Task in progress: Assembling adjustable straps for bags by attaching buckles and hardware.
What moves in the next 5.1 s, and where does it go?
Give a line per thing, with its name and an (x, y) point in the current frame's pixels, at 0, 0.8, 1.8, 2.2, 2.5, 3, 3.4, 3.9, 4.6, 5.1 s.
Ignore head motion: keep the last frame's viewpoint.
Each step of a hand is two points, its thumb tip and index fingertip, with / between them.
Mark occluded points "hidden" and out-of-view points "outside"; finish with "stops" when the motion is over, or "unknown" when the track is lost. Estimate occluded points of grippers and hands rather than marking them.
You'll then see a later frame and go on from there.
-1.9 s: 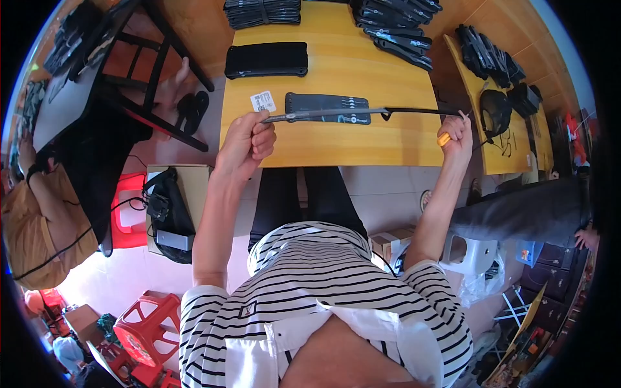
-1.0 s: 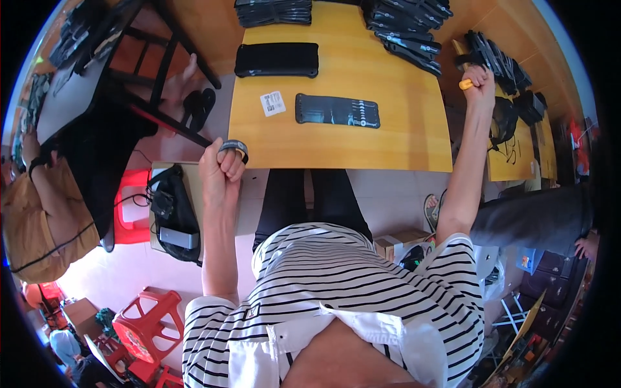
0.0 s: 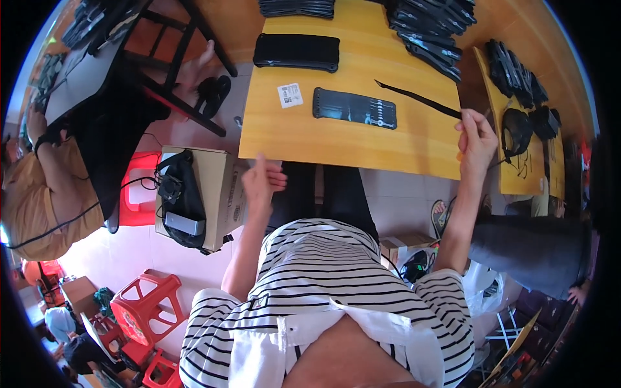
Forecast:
black strap with white logo: (419, 98) (365, 183) (354, 125) (355, 124) (355, 124) (355, 125) (355, 125) (354, 125) hidden hidden
yellow-handled screwdriver: hidden (423, 179) (411, 136) (408, 132) (408, 132) (408, 133) (407, 132) (408, 129) hidden hidden
left hand: (250, 155)/(268, 164) (358, 194)/(362, 182) (314, 112)/(312, 115) (316, 113)/(312, 115) (316, 114)/(311, 116) (316, 113)/(310, 116) (316, 113)/(310, 115) (312, 114)/(305, 111) (417, 229)/(453, 228) (491, 322)/(545, 318)
right hand: (467, 114)/(464, 110) (398, 182)/(398, 169) (395, 136)/(395, 134) (393, 130)/(394, 129) (393, 131)/(394, 129) (393, 130)/(395, 129) (393, 130)/(396, 129) (393, 129)/(396, 129) (419, 107)/(416, 99) (394, 58)/(392, 52)

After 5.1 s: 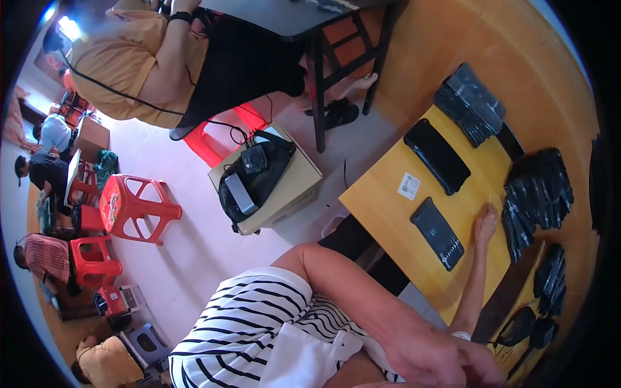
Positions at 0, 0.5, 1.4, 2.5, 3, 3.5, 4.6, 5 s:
black strap with white logo: (345, 173) (345, 173) (343, 179) (419, 239) (409, 277) (402, 276) (428, 247) (427, 245)
yellow-handled screwdriver: hidden hidden hidden (441, 287) (416, 313) (434, 303) (450, 276) (449, 275)
right hand: (487, 210)/(488, 204) (485, 211)/(488, 206) (491, 223)/(492, 218) (456, 252)/(443, 250) (408, 295)/(400, 296) (423, 296)/(418, 297) (443, 268)/(442, 271) (443, 266)/(443, 270)

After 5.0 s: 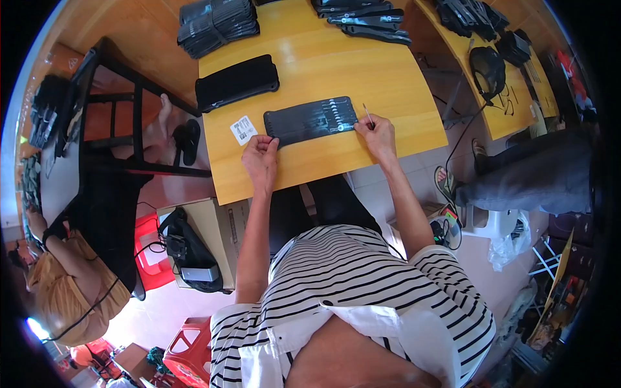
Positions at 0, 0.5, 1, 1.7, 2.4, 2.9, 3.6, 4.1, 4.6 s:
sheet of overlapped black straps: (310, 119) (310, 119) (310, 119) (310, 119) (314, 119) (313, 120) (232, 155) (234, 182) (279, 171)
yellow-handled screwdriver: (371, 122) (370, 122) (367, 121) (382, 114) (370, 84) (369, 84) (367, 84) (356, 78) (374, 91)
left hand: (276, 139)/(272, 142) (276, 139)/(271, 142) (275, 139)/(270, 144) (265, 137)/(259, 141) (276, 109)/(267, 124) (272, 109)/(269, 120) (187, 169)/(195, 180) (192, 195)/(202, 207) (231, 182)/(238, 193)
right hand: (356, 125)/(362, 126) (357, 125)/(362, 127) (357, 124)/(362, 126) (373, 115)/(376, 116) (379, 97)/(376, 78) (378, 96)/(374, 80) (380, 95)/(373, 81) (369, 88)/(362, 72) (328, 117)/(316, 136)

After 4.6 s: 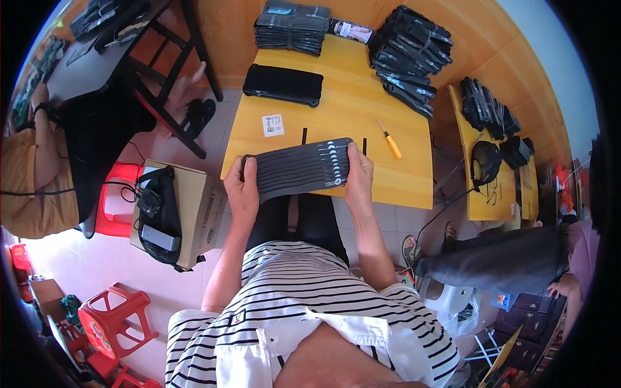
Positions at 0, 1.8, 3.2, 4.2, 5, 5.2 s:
sheet of overlapped black straps: (299, 168) (264, 153) (238, 152) (275, 145) (287, 135) (282, 120)
left hand: (251, 158)/(251, 172) (271, 177)/(251, 156) (211, 168)/(217, 162) (235, 139)/(243, 141) (265, 144)/(265, 139) (257, 120)/(254, 115)
right hand: (354, 143)/(337, 155) (253, 148)/(255, 124) (307, 137)/(303, 133) (330, 142)/(326, 134) (322, 115)/(320, 115) (321, 116)/(319, 117)

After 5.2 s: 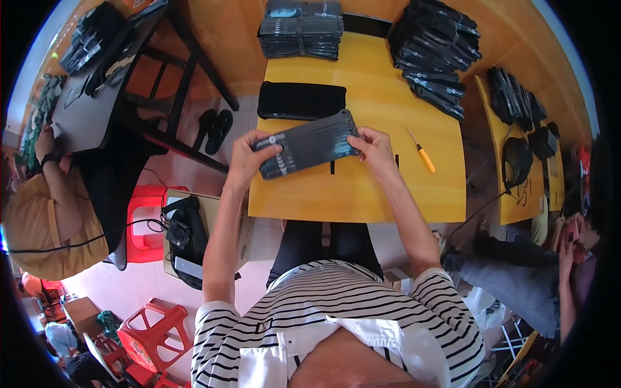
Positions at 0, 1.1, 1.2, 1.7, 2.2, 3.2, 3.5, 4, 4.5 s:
sheet of overlapped black straps: (307, 145) (305, 103) (303, 105) (307, 101) (300, 101) stops
yellow-handled screwdriver: (423, 155) (423, 155) (423, 155) (423, 155) (423, 145) (425, 117) (426, 118) (430, 119) (410, 92)
left hand: (279, 149)/(275, 143) (306, 97)/(300, 78) (304, 101)/(299, 81) (305, 96)/(298, 71) (388, 94)/(395, 74) (409, 89)/(412, 80) (413, 91)/(413, 84) (397, 78)/(401, 81) (400, 87)/(405, 80)
right hand: (349, 137)/(347, 137) (316, 101)/(324, 82) (311, 105)/(318, 86) (383, 119)/(391, 106) (422, 151)/(426, 147) (422, 112)/(426, 97) (423, 113)/(426, 100) (427, 112)/(432, 100) (411, 91)/(411, 80)

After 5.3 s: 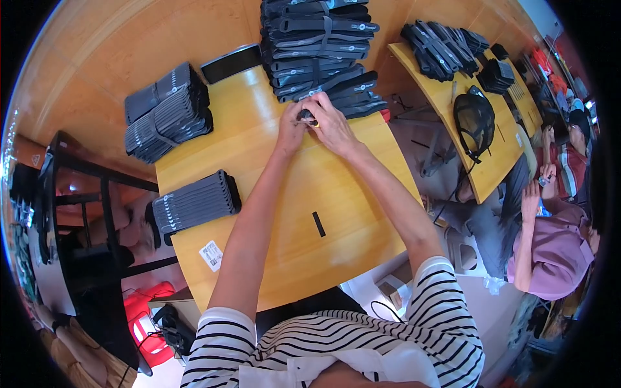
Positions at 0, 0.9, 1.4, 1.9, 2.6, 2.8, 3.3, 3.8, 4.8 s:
yellow-handled screwdriver: (313, 123) (348, 134) (332, 137) (381, 216) (405, 244) (410, 273) (322, 313) (317, 305) outside
small bundle of black straps: (360, 110) (354, 112) (356, 121) (401, 198) (396, 227) (380, 274) (307, 310) (283, 295) (178, 299)
small bundle of black straps: (342, 102) (333, 102) (335, 106) (334, 103) (330, 109) stops
left hand: (308, 120)/(313, 101) (310, 113)/(312, 101) (307, 115)/(310, 103) (305, 113)/(306, 102) (296, 154)/(288, 140) (326, 247)/(333, 227) (303, 331)/(325, 314) (301, 327)/(305, 315) (232, 323)/(239, 312)
right hand: (311, 122)/(307, 107) (341, 129)/(341, 112) (339, 133)/(336, 123) (384, 212)/(383, 203) (391, 235)/(398, 221) (381, 261)/(382, 252) (312, 274)/(297, 276) (296, 283)/(301, 258) outside

